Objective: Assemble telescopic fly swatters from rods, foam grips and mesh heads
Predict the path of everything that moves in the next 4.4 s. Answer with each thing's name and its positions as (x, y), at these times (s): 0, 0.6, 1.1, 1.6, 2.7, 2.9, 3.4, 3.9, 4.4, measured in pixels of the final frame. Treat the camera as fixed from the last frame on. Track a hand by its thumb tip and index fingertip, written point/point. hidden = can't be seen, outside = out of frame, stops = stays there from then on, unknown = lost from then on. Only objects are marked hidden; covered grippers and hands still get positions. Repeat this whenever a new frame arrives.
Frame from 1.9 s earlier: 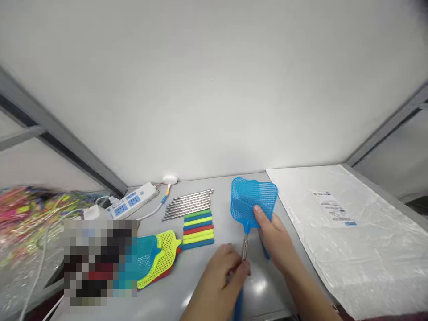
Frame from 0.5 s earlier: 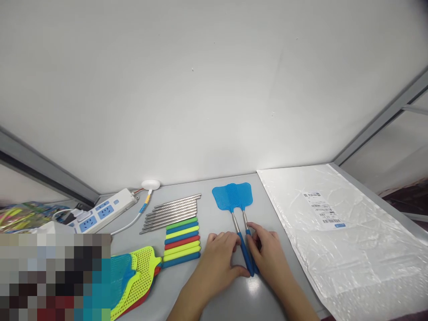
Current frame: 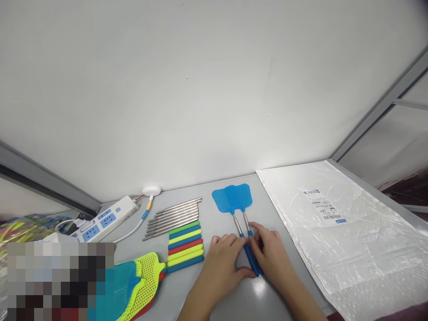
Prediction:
blue foam grip: (185, 264) (185, 264) (188, 268) (191, 282) (204, 299) (208, 291) (210, 285) (209, 283) (210, 288)
telescopic metal rod: hidden hidden hidden (170, 214) (219, 263) (230, 263) (229, 263) (201, 276) (202, 291)
left hand: (255, 276)/(251, 248) (258, 281)/(249, 243) (201, 303)/(202, 275) (200, 313)/(201, 294) (204, 307)/(205, 290) (209, 299)/(210, 290) (213, 287)/(218, 283) (210, 287)/(217, 280) (210, 297)/(217, 297)
right hand: (252, 236)/(248, 226) (251, 234)/(249, 225) (233, 245)/(231, 236) (175, 208)/(177, 208) (212, 257)/(209, 257) (220, 260)/(216, 263) (223, 248)/(217, 259) (190, 272)/(182, 273) (215, 251)/(207, 284)

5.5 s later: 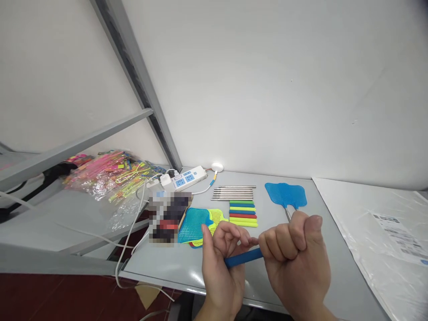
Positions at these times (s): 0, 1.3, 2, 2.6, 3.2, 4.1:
blue foam grip: (243, 258) outside outside outside hidden hidden
telescopic metal rod: (264, 250) outside outside outside (176, 263) (163, 257)
left hand: (205, 227)/(236, 241) outside outside outside (179, 278)/(189, 300) (168, 263)/(180, 277)
right hand: (319, 211)/(301, 249) outside outside outside (201, 235)/(199, 210) (191, 254)/(189, 218)

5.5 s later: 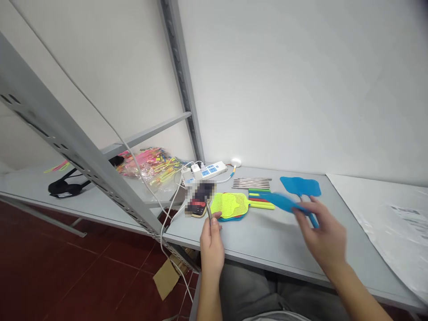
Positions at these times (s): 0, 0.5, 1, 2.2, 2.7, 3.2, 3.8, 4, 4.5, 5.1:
blue foam grip: hidden hidden (305, 285) (310, 300) hidden hidden hidden hidden (254, 258) (261, 265)
telescopic metal rod: (209, 212) (309, 247) (336, 275) (343, 288) (362, 297) (373, 298) (350, 293) (341, 289) (328, 268) (354, 276)
blue mesh swatter head: (284, 202) outside outside outside outside outside outside outside outside outside
left hand: (214, 219)/(221, 216) (306, 261)/(305, 274) (332, 288)/(333, 286) (342, 305)/(343, 305) (364, 312)/outside (369, 309)/outside (357, 305)/outside (335, 297)/(321, 312) (260, 267)/(256, 257) (286, 263)/(310, 268)
right hand: (296, 211)/(298, 207) (413, 260)/(411, 279) (395, 273)/(403, 304) (402, 286)/(408, 316) (419, 280)/(419, 307) (409, 274)/(410, 299) (357, 278)/(354, 287) (362, 278)/(363, 287) outside outside

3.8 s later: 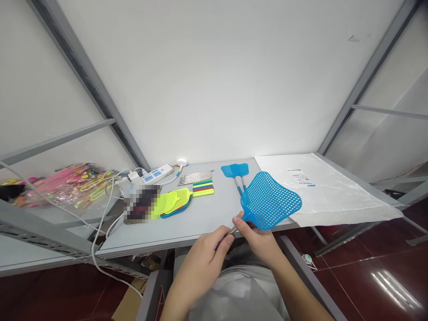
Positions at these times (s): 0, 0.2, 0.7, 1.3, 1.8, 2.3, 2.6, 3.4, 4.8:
blue foam grip: hidden hidden (177, 237) (166, 236) (164, 238) (141, 246) (101, 248) (51, 294) (17, 260)
telescopic metal rod: (233, 231) (228, 231) (223, 222) (231, 219) (229, 230) (221, 234) (208, 228) (181, 243) (193, 224)
blue mesh swatter head: (270, 201) (269, 206) (303, 197) (310, 203) (311, 226) (305, 226) (308, 216) (279, 209) (327, 199)
left hand: (232, 236)/(232, 249) (224, 237)/(218, 251) (179, 241)/(181, 236) (185, 227)/(210, 226) (200, 218)/(207, 240) (188, 221)/(193, 246) (155, 219)/(158, 246) (212, 219)/(213, 241) (174, 212)/(177, 234)
right hand: (236, 220)/(237, 227) (237, 218)/(241, 224) (269, 198)/(276, 212) (269, 200)/(275, 216) (236, 219)/(243, 239) (245, 216)/(253, 239) (259, 205)/(265, 226) (250, 206)/(253, 225) (255, 202)/(259, 222)

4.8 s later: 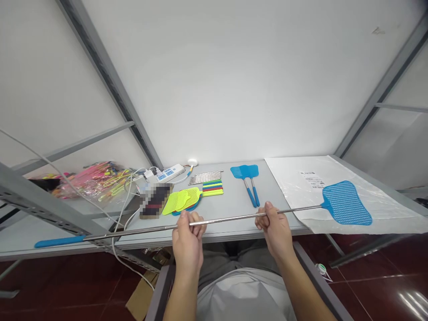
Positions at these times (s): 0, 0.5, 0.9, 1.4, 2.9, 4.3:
blue foam grip: (60, 242) (51, 239) hidden hidden (69, 232) (170, 228)
telescopic metal rod: (204, 222) (186, 225) (190, 221) (193, 216) (199, 216) (261, 213)
blue mesh swatter head: (346, 204) (334, 206) (323, 196) (310, 189) (337, 197) (351, 200)
left hand: (186, 209)/(188, 230) (162, 210)/(165, 232) (159, 214)/(155, 233) (151, 211)/(147, 232) (179, 207)/(180, 227) (196, 209)/(208, 220)
right hand: (266, 203)/(269, 225) (268, 204)/(271, 226) (273, 199)/(277, 218) (298, 193)/(294, 207) (294, 198)/(292, 214) (252, 207)/(251, 220)

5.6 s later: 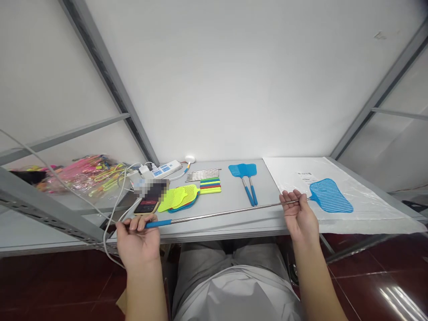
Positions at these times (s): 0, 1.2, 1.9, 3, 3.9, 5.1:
blue foam grip: (151, 225) (202, 213) (210, 218) (264, 200) (258, 195) (258, 195)
telescopic metal rod: (237, 210) (233, 205) (236, 212) (264, 180) (257, 180) (256, 180)
blue mesh swatter head: (330, 196) (273, 193) (283, 202) (264, 162) (256, 165) (255, 166)
left hand: (118, 219)/(129, 224) (190, 203)/(199, 211) (200, 207)/(209, 216) (248, 199)/(252, 201) (247, 203)/(250, 191) (249, 201)/(251, 192)
right hand: (303, 191)/(295, 192) (277, 198)/(272, 187) (285, 203)/(285, 194) (261, 180)/(264, 177) (257, 185)/(257, 183) (256, 185)/(257, 184)

